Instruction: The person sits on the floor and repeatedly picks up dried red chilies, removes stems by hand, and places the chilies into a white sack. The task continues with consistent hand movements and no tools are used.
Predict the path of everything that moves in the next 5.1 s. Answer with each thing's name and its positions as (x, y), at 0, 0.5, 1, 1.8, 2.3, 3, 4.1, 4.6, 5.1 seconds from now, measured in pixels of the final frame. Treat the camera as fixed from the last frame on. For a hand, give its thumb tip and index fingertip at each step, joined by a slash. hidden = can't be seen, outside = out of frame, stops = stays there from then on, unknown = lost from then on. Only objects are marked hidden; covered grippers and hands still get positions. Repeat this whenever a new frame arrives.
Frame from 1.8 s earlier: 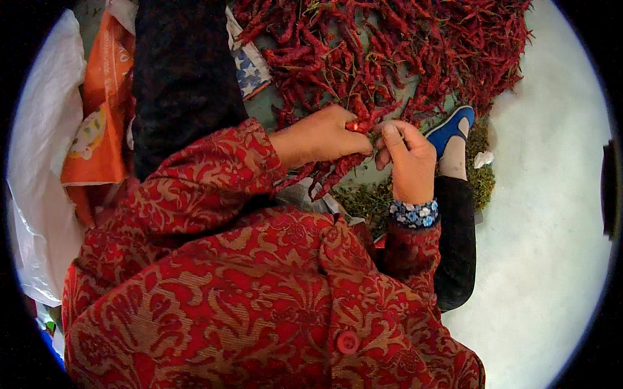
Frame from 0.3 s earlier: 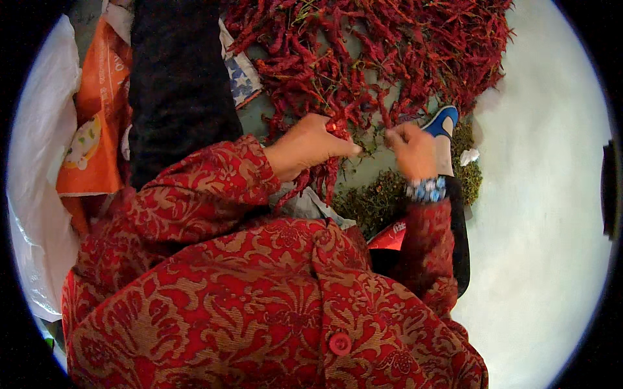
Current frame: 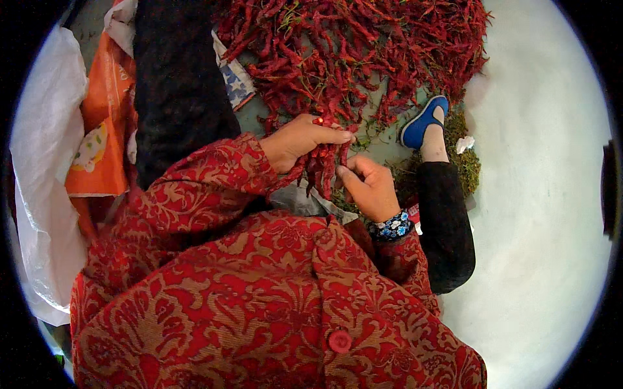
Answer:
bunch of dried red chilies: (325, 158) (327, 159) (325, 170) (325, 153) (332, 169) (333, 178) (320, 150) (316, 152) (330, 150)
left hand: (349, 134)/(352, 136) (346, 158)/(341, 152) (346, 163)/(341, 165) (342, 143)/(338, 141) (354, 160)/(345, 161) (359, 188)/(356, 192) (349, 134)/(347, 134) (349, 136)/(343, 130) (344, 157)/(338, 146)
right hand: (340, 172)/(345, 175) (368, 137)/(360, 137) (354, 142)/(357, 153) (358, 127)/(362, 141) (370, 134)/(371, 147) (346, 144)/(350, 152) (355, 145)/(350, 156) (334, 201)/(330, 193) (338, 103)/(331, 115)

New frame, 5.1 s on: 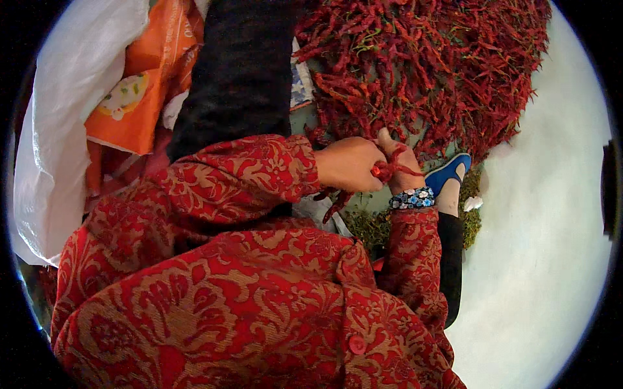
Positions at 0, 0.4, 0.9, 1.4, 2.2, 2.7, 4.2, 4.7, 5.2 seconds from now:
bunch of dried red chilies: (365, 177) (361, 187) (356, 166) (363, 161) (354, 142) (358, 157) (360, 167) (353, 172) (354, 151)
dried red chili: hidden (450, 155) (394, 156) hidden hidden hidden hidden hidden hidden
left hand: (377, 188)/(372, 176) (363, 197)/(359, 190) (392, 159)/(389, 151) (381, 156)/(376, 148) (384, 110)/(370, 117) (396, 139)/(382, 139) (391, 158)/(384, 161) (384, 158)/(379, 159) (386, 126)/(374, 131)
right hand: (382, 135)/(371, 143) (446, 159)/(430, 160) (381, 181)/(374, 182) (372, 186)/(366, 187) (322, 238)/(319, 227) (425, 115)/(426, 124) (399, 141)/(391, 141) (388, 159)/(393, 161) (385, 193)/(386, 193)

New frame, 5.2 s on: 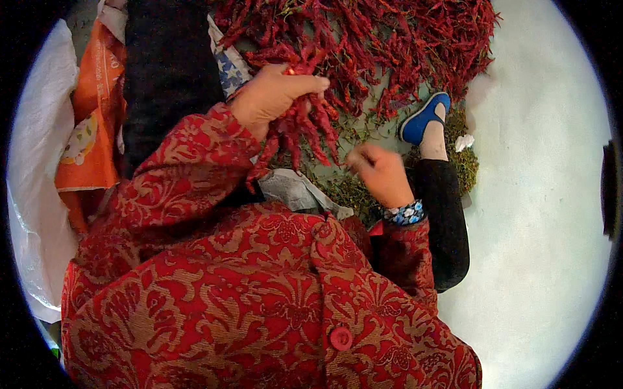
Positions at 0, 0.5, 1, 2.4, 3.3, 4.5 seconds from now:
bunch of dried red chilies: (302, 119) (298, 115) (306, 133) (304, 127) (309, 119) (309, 117)
left hand: (328, 83)/(319, 92) (335, 91)/(315, 87) (340, 119)/(334, 112) (347, 105)/(340, 95) (341, 100)/(336, 94) (335, 86)/(333, 80)
right hand: (355, 154)/(357, 154) (347, 75)/(352, 68) (351, 100)/(344, 104) (379, 94)/(382, 93) (376, 88)/(377, 86) (333, 122)/(328, 135)

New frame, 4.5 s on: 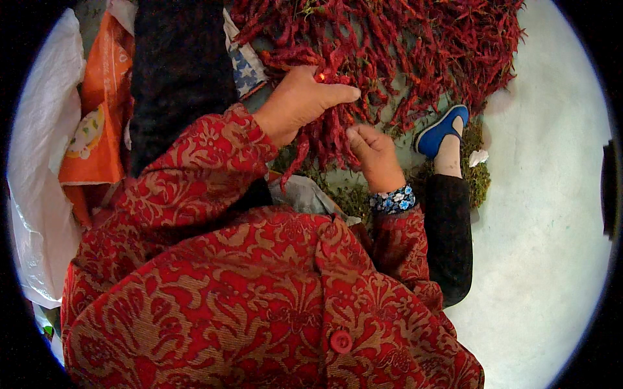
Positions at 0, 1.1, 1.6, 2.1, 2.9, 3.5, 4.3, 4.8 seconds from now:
bunch of dried red chilies: (325, 124) (325, 107) (328, 110) (329, 119) (329, 123) (325, 102) (331, 116) (326, 113)
left hand: (356, 93)/(354, 86) (351, 71)/(351, 67) (355, 80)/(353, 75) (362, 96)/(360, 90) (359, 98)/(356, 90) (346, 70)/(348, 69) (357, 86)/(352, 86) (354, 89)/(354, 86)
right hand: (350, 131)/(344, 142) (387, 72)/(393, 69) (392, 78)/(400, 75) (366, 114)/(369, 109) (355, 132)/(352, 132) (370, 144)/(377, 147) (391, 79)/(400, 80) (399, 95)/(388, 95)

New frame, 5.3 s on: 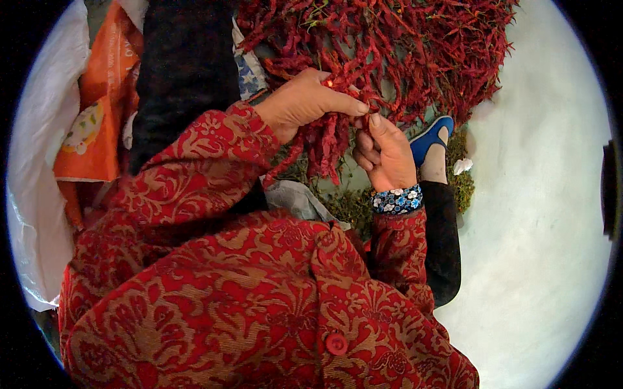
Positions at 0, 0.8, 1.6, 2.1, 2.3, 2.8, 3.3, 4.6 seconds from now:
bunch of dried red chilies: (327, 126) (357, 132) (332, 115) (309, 125) (191, 236) hidden hidden hidden
left hand: (365, 109)/(364, 100) (372, 119)/(351, 110) (356, 85)/(350, 90) (341, 83)/(351, 79) (153, 206)/(224, 132) unknown
right hand: (377, 116)/(361, 119) (424, 145)/(417, 144) (467, 157)/(463, 146) (473, 193)/(468, 185) (462, 199)/(454, 193) (467, 192)/(459, 190) (466, 204)/(460, 201) (245, 108)/(244, 100)

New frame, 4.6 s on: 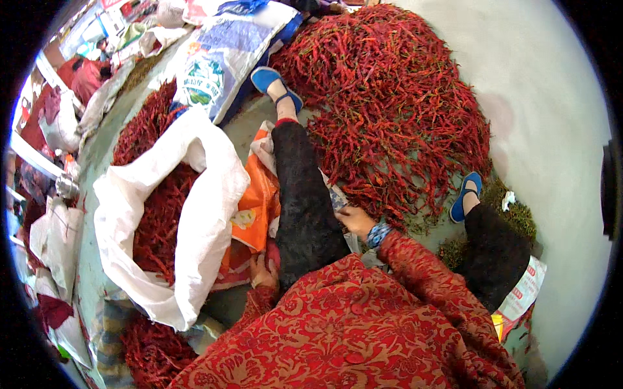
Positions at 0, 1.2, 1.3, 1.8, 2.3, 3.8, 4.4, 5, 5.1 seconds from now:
left hand: (271, 260)/(262, 250) (279, 254)/(268, 246) (280, 254)/(270, 245) (276, 258)/(262, 249) (275, 257)/(264, 248) (256, 269)/(255, 263) (378, 181)/(374, 182) (351, 182)/(347, 191) (355, 176)/(352, 185)
right hand: (336, 216)/(335, 216) (298, 248)/(312, 232) (310, 265)/(327, 243) (430, 196)/(424, 194) (383, 219)/(382, 210) (343, 242)/(342, 240) (368, 191)/(371, 188) (361, 173)/(357, 182) (359, 188)/(357, 199)

